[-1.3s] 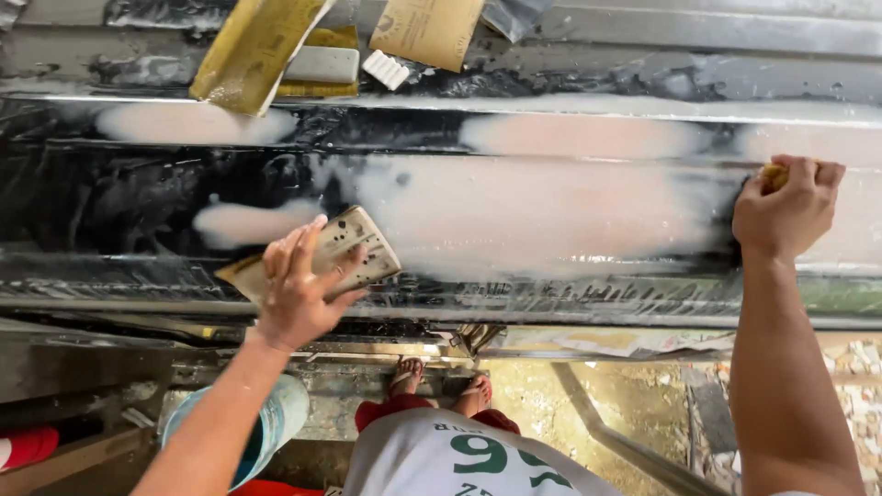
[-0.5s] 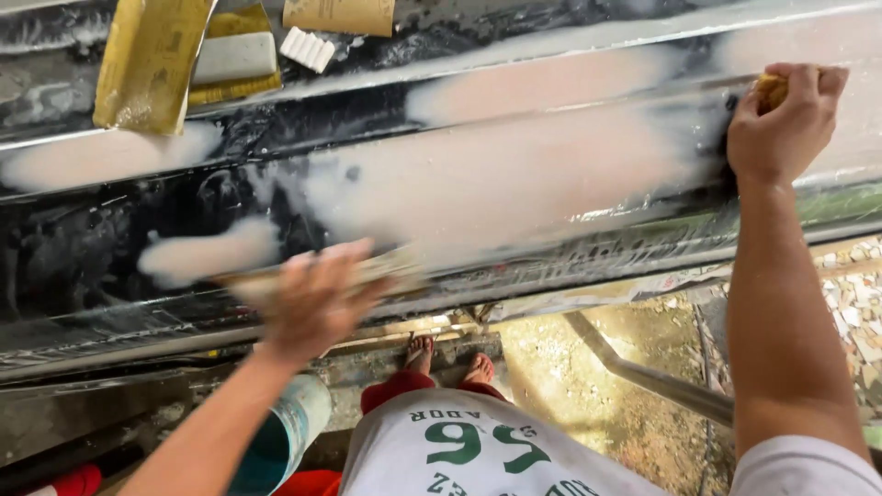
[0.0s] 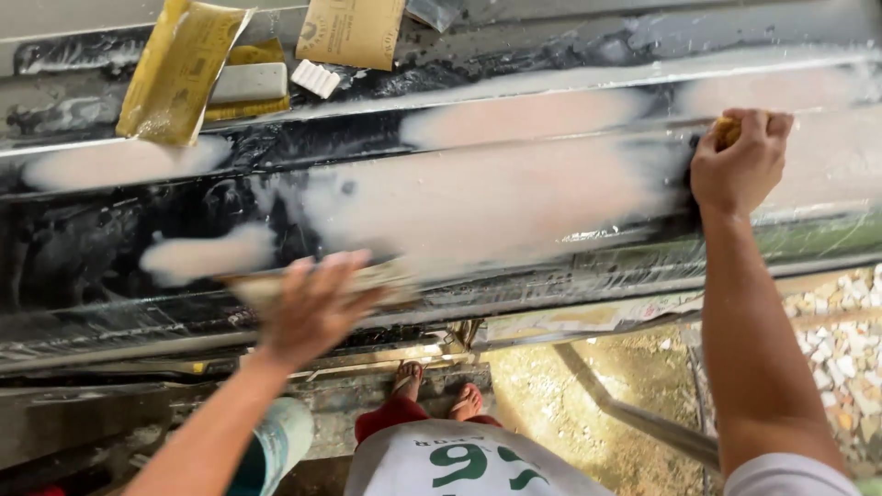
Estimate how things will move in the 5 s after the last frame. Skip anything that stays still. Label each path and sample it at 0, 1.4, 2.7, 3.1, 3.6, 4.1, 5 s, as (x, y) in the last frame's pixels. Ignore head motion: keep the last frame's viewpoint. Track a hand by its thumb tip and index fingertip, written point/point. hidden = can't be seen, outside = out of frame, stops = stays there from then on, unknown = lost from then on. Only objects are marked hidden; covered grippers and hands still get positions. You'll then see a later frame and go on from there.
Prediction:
sanding block with sandpaper: (324, 289) (461, 257) (221, 270) (390, 239) (436, 253) (447, 238) (514, 269)
left hand: (383, 293)/(399, 284) (497, 270)/(512, 240) (316, 255)/(303, 201) (446, 248)/(451, 218) (486, 286)/(498, 243) (485, 266)/(498, 227) (539, 277)/(568, 257)

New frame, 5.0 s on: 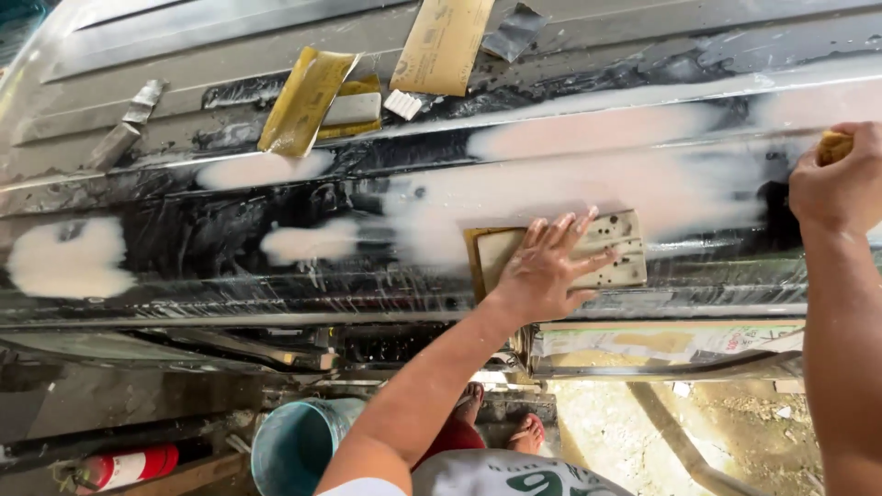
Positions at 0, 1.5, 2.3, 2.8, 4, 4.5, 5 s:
sanding block with sandpaper: (558, 256) (521, 267) (490, 261) (484, 255) (625, 223) (689, 223) (655, 227)
yellow-brown sponge: (836, 146) (847, 149) (837, 151) (835, 149) (851, 151) (844, 154) (866, 143)
left hand: (584, 267)/(612, 246) (548, 277)/(565, 257) (539, 262)/(540, 238) (536, 266)/(532, 229) (653, 272)/(682, 235) (720, 266)/(751, 227) (679, 262)/(728, 235)
right hand: (814, 138)/(836, 125) (828, 140)/(848, 126) (826, 143)/(848, 129) (825, 148)/(844, 131) (825, 152)/(849, 135) (827, 148)/(851, 132) (831, 145)/(859, 129)

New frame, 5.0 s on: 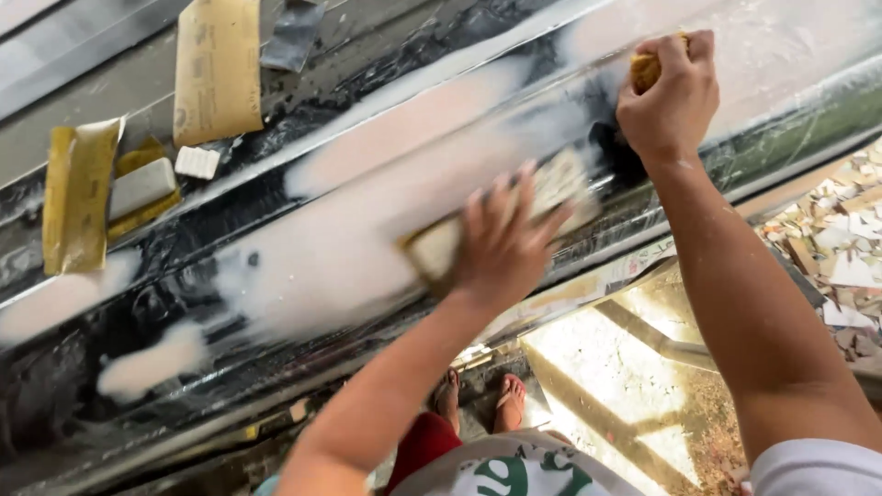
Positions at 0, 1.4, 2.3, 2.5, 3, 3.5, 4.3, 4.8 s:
sanding block with sandpaper: (499, 223) (199, 393) (246, 342) (294, 335) (251, 369) (371, 309) (253, 379) outside
yellow-brown sponge: (649, 68) (641, 78) hidden hidden hidden (449, 345) (240, 437) outside
left hand: (536, 246)/(562, 210) (274, 355)/(245, 325) (330, 339)/(313, 308) (359, 319)/(340, 287) (316, 359)/(310, 337) (423, 317)/(430, 283) (254, 412)/(258, 368) outside
right hand: (624, 78)/(638, 57) (610, 77)/(605, 68) (415, 187)/(432, 181) (484, 195)/(490, 201) (602, 307)/(603, 297) (438, 302)/(434, 319) (218, 436)/(220, 391) outside

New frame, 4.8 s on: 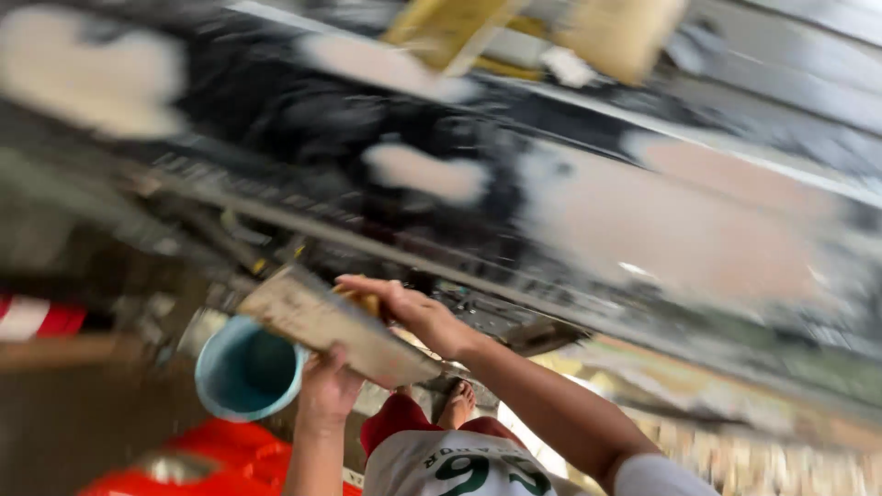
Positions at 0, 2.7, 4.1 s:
sanding block with sandpaper: (342, 331) (664, 354) outside
yellow-brown sponge: (364, 302) (472, 220) outside
left hand: (341, 346)/(350, 308) (484, 202)/(500, 198) (864, 193)/outside
right hand: (382, 298)/(342, 284) (639, 320)/(671, 283) outside

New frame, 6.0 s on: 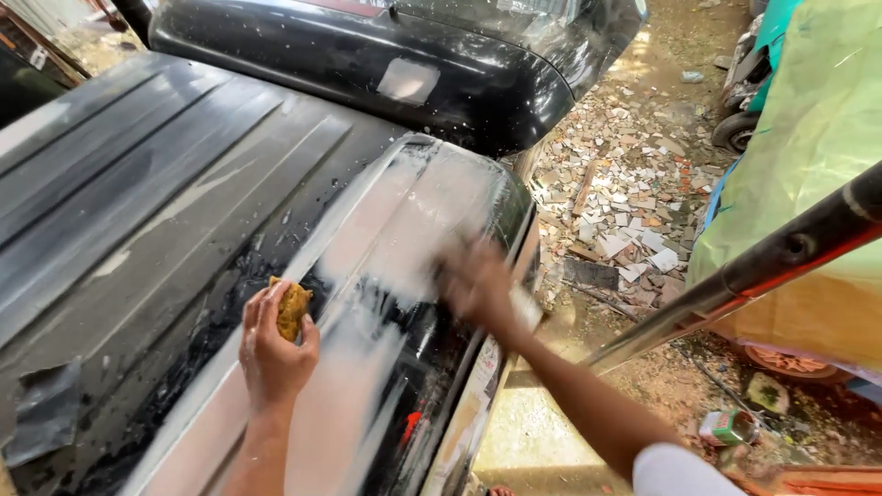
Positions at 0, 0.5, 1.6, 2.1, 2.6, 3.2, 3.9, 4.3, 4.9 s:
sanding block with sandpaper: (489, 289) (467, 313) (450, 336) (476, 275) (508, 234) (446, 326) (499, 248) (489, 254) (469, 258)
right hand: (438, 281)/(442, 244) (427, 313)/(433, 274) (408, 309)/(402, 277) (432, 265)/(424, 243) (478, 203)/(482, 193) (421, 280)/(434, 251) (446, 231)/(452, 210) (432, 246)/(442, 226) (421, 265)/(412, 242)

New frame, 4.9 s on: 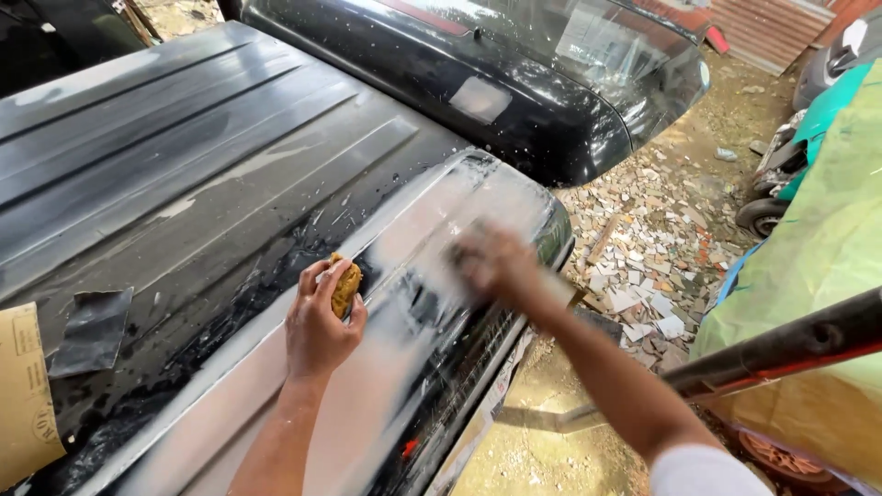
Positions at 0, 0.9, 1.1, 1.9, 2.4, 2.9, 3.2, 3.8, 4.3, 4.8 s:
sanding block with sandpaper: (513, 273) (530, 210) (519, 230) (545, 197) (519, 234) (503, 255) (515, 258) (492, 274) (469, 308) (506, 274)
right hand: (464, 270)/(461, 246) (477, 226)/(472, 204) (470, 240)/(461, 209) (494, 204)/(489, 179) (466, 245)/(461, 217) (450, 253)/(447, 223) (453, 252)/(451, 229) (432, 275)/(425, 253) (435, 295)/(429, 265) (455, 260)/(454, 255)

